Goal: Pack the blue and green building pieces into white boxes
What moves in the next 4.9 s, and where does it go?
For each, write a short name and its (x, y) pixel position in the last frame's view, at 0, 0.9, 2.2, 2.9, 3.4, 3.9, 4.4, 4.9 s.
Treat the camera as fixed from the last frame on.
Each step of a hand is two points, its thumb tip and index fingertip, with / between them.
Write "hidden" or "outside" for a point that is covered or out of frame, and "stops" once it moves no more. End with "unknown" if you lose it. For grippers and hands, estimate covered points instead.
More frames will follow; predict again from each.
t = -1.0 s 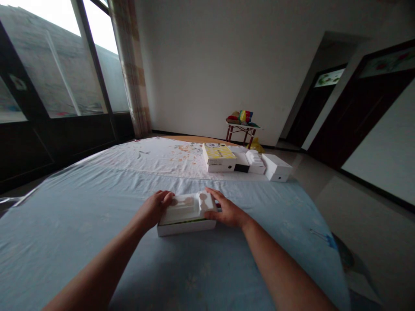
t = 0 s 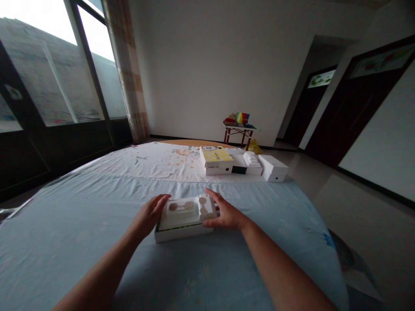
white box with molded plastic insert: (185, 219) (185, 220) (184, 220) (185, 220) (185, 220) (185, 220) (186, 204) (188, 167)
left hand: (167, 198)/(172, 199) (171, 197)/(173, 207) (170, 201)/(175, 205) (167, 199)/(172, 199) (167, 199)/(173, 201) (168, 203)/(174, 205) (148, 194)/(161, 194) (154, 196)/(168, 198)
right hand: (205, 229)/(205, 189) (204, 233)/(201, 196) (206, 232)/(203, 197) (205, 230)/(206, 193) (205, 233)/(203, 197) (209, 237)/(203, 198) (204, 219)/(206, 188) (187, 174)/(203, 167)

